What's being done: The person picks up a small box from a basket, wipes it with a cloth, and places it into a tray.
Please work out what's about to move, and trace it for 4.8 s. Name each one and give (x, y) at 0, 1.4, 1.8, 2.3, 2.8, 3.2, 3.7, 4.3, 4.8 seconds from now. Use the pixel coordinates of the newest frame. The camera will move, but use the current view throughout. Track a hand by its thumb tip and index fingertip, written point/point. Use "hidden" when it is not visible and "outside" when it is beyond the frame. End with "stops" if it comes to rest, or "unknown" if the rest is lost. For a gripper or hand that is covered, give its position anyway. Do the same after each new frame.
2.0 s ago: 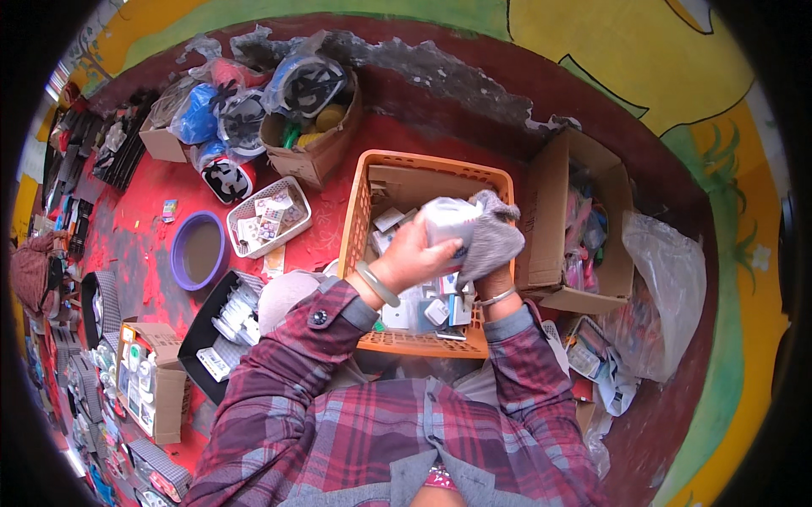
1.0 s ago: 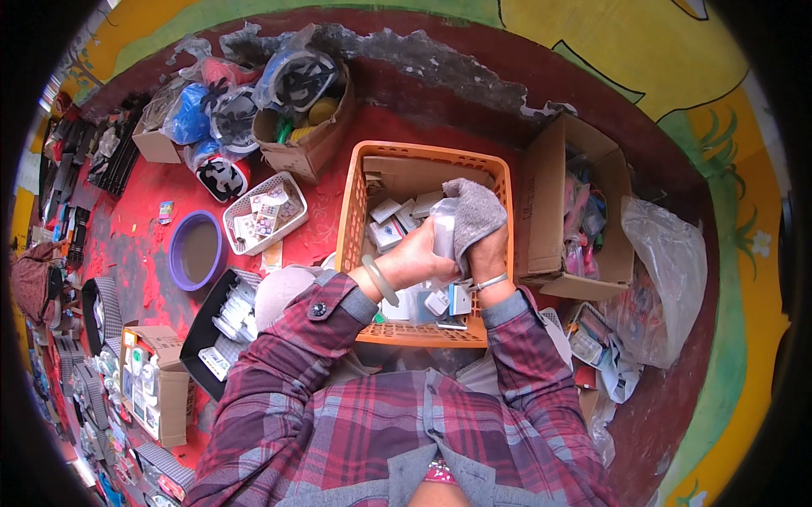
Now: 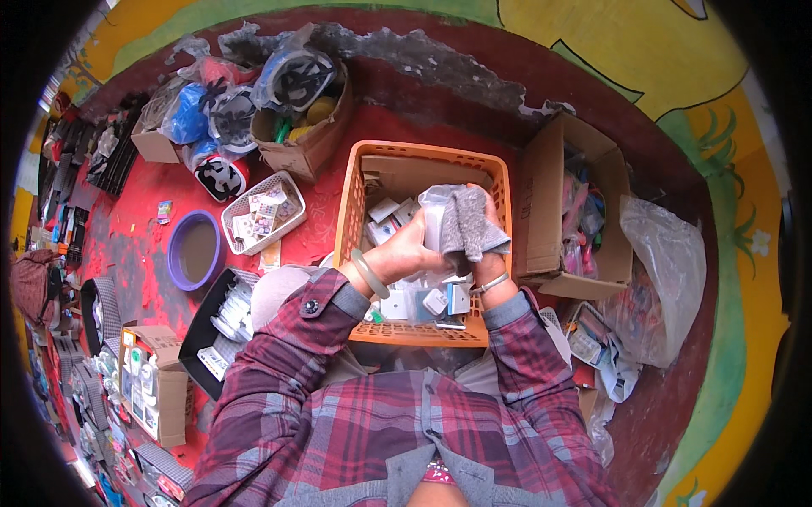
gray cloth: (469, 226) (498, 216) (520, 196) (479, 233) (482, 228) (492, 229) (548, 216) (416, 265) (487, 228)
small white box in plastic wrap: (439, 222) (458, 226) (437, 235) (431, 250) (448, 237) (454, 236) (403, 194) (421, 187) (439, 239)
left hand: (452, 260)/(458, 215) (456, 232)/(457, 211) (431, 236)/(434, 217) (433, 245)/(442, 229) (455, 279)/(438, 188) (454, 269)/(446, 189) (386, 192)/(425, 170) (387, 182)/(423, 177) (430, 216)/(462, 212)
right hand: (456, 211)/(471, 183) (500, 195)/(491, 187) (504, 205)/(494, 184) (449, 228)/(459, 197) (458, 211)/(451, 201) (484, 205)/(468, 196) (527, 202)/(535, 184) (397, 260)/(391, 220) (474, 195)/(499, 158)

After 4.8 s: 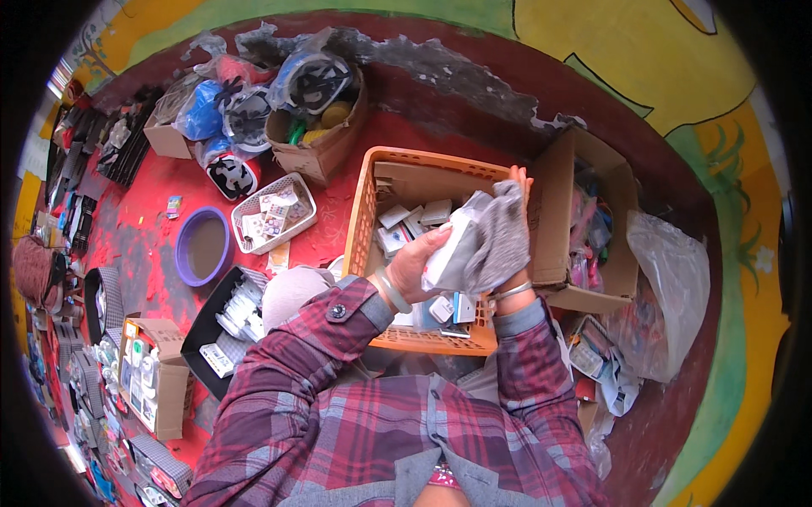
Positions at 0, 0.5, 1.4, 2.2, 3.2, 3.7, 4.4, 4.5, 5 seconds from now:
gray cloth: (499, 238) (540, 229) (506, 243) (502, 252) (451, 268) (432, 266) (442, 256) (446, 247) (493, 220)
small white box in plastic wrap: (452, 247) (446, 241) (452, 282) (433, 246) (435, 213) (431, 209) (440, 206) (434, 210) (423, 190)
left hand: (444, 225)/(475, 222) (431, 207)/(467, 213) (456, 255)/(475, 266) (413, 221)/(450, 225) (412, 191)/(444, 193) (415, 212)/(447, 213) (425, 213)/(455, 216) (419, 200)/(452, 203) (383, 170)/(417, 159)
right hand: (487, 206)/(513, 171) (528, 205)/(514, 186) (487, 225)/(486, 217) (478, 240)/(476, 213) (445, 262)/(445, 214) (427, 248)/(438, 203) (438, 242)/(451, 197) (449, 231)/(462, 191) (519, 217)/(486, 190)

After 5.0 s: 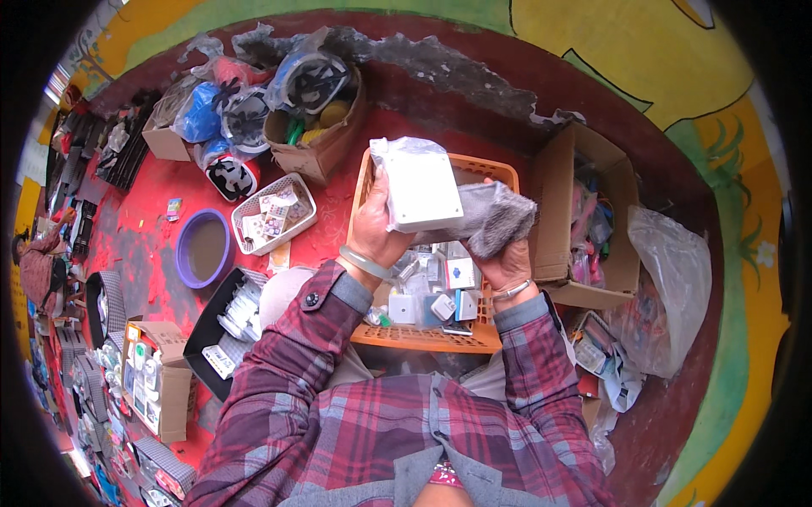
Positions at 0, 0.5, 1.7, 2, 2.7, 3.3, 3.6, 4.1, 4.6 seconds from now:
gray cloth: (492, 217) (471, 240) (462, 236) (512, 204) (465, 219) (443, 232) (489, 203) (478, 221) (451, 281)
small white box in plastic wrap: (421, 188) (449, 210) (443, 216) (445, 224) (427, 203) (435, 204) (438, 212) (445, 207) (474, 211)
left hand: (381, 169)/(415, 157) (446, 207)/(450, 189) (449, 218)/(448, 208) (429, 193)/(451, 194) (410, 200)/(428, 194) (417, 200)/(437, 192) (421, 202)/(437, 196) (426, 195)/(435, 190) (446, 206)/(456, 189)
right hand: (519, 213)/(485, 187) (479, 215)/(477, 194) (476, 216)/(488, 190) (549, 193)/(524, 174) (428, 258)/(424, 213) (449, 236)/(456, 193) (484, 203)/(491, 173) (471, 211)/(469, 192) (491, 218)/(460, 210)

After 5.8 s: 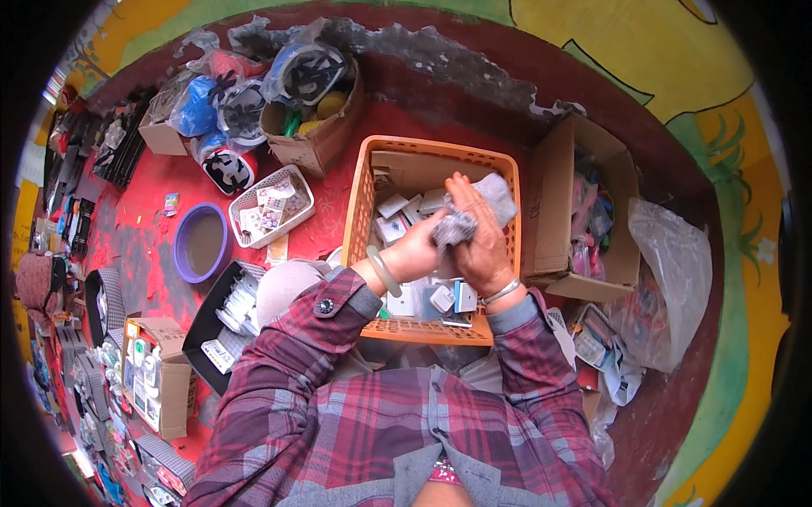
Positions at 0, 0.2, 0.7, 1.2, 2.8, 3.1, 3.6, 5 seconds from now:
gray cloth: (459, 226) (469, 232) (529, 193) (508, 239) (489, 290) (484, 290) (478, 294) (563, 261)
small white box in plastic wrap: (447, 247) (451, 240) (458, 216) (377, 172) (271, 330) (273, 330) (275, 329) hidden
left hand: (462, 247)/(469, 211) (457, 263)/(472, 223) (439, 244)/(459, 202) (362, 216)/(368, 157) (288, 342)/(288, 345) (293, 342)/(287, 343) (296, 337)/(290, 337) (418, 226)/(412, 223)
right hand: (454, 224)/(452, 184) (479, 208)/(468, 190) (525, 204)/(536, 172) (524, 225)/(520, 200) (503, 276)/(496, 261) (498, 277)/(490, 263) (495, 281)/(486, 265) (551, 241)/(560, 244)

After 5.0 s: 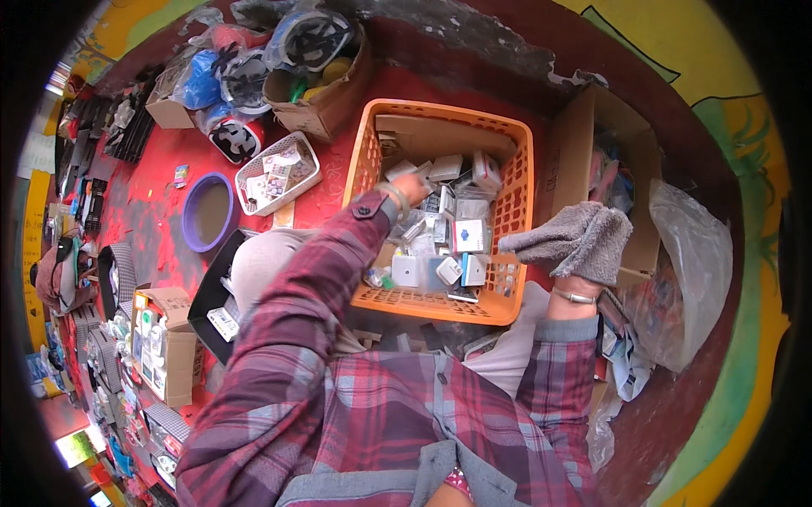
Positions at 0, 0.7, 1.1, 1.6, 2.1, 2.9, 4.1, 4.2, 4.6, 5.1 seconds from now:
gray cloth: (577, 241) (553, 234) (559, 256) (602, 225) (564, 230) (528, 227) (484, 218) (496, 213) (515, 207) (490, 190)
small white box in plastic wrap: hidden (406, 202) (413, 204) (476, 149) (486, 195) (480, 205) (461, 214) (463, 223) (480, 211) (460, 208)
left hand: (427, 194)/(421, 190) (403, 199)/(396, 208) (409, 205)/(408, 208) (454, 166)/(459, 139) (439, 201)/(464, 199) (440, 194)/(482, 161) (456, 236)/(482, 214) (460, 240)/(482, 217) (486, 234)/(500, 199) (473, 234)/(482, 219)
right hand: (566, 218)/(576, 222) (597, 212)/(568, 210) (593, 238)/(572, 227) (649, 235)/(630, 198) (523, 201)/(534, 166) (514, 196)/(504, 180) (482, 198)/(501, 158) (498, 187)/(513, 164) (522, 184)/(519, 182) (451, 215)/(450, 181)

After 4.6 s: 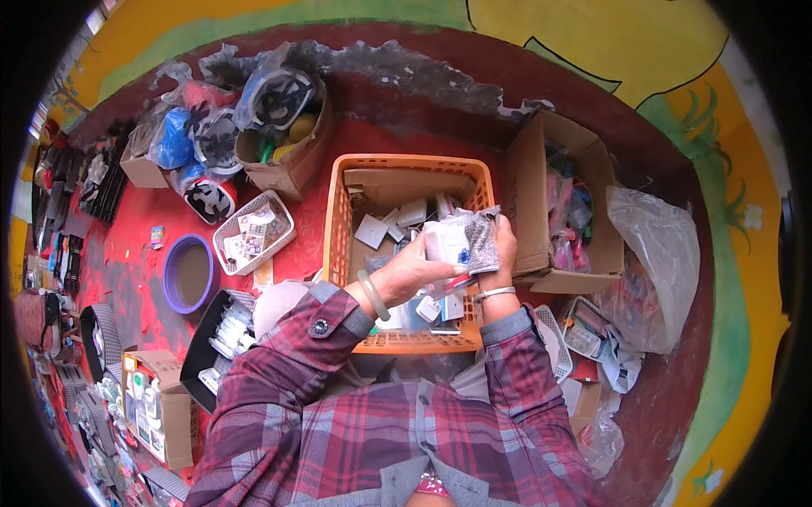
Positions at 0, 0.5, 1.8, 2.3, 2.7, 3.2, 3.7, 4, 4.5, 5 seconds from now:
gray cloth: (481, 240) (456, 230) (424, 246) (447, 247) (471, 236) (467, 258) (472, 263) (474, 263) (492, 252) (477, 247)
small white box in plastic wrap: (450, 250) (432, 249) (423, 214) (432, 226) (433, 225) (436, 247) (438, 257) (440, 257) (444, 264) (416, 288)
left hand: (459, 269)/(467, 236) (447, 271)/(453, 256) (411, 211)/(437, 208) (418, 220)/(446, 210) (437, 230)/(445, 210) (448, 249)/(449, 227) (453, 249)/(464, 224) (454, 251)/(467, 224) (450, 254)/(458, 235) (432, 284)/(439, 269)
right hand: (484, 218)/(481, 217) (426, 257)/(421, 227) (407, 258)/(434, 200) (451, 224)/(473, 204) (497, 218)/(481, 191) (470, 226)/(471, 209) (484, 225)/(483, 212) (491, 220)/(488, 211) (516, 214)/(509, 208) (528, 216)/(471, 210)

